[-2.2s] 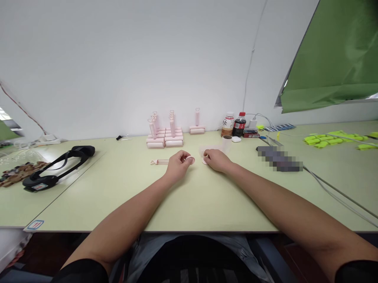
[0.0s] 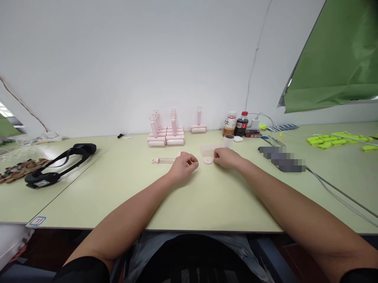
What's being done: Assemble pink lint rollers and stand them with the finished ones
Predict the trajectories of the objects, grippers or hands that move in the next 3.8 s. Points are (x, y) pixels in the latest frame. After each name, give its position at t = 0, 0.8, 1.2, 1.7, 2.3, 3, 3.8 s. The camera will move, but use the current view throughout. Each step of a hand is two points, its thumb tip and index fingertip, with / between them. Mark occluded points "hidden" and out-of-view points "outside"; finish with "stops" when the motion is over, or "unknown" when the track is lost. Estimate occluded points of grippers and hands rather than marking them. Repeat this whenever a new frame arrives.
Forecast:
left hand: (196, 164)/(197, 165) (187, 162)/(187, 159) (187, 166)/(186, 161) (187, 166)/(186, 161) (187, 167)/(186, 161) (187, 168)/(181, 166) (197, 163)/(187, 162)
right hand: (216, 161)/(216, 160) (204, 163)/(206, 164) (203, 163)/(205, 165) (201, 165)/(204, 166) stops

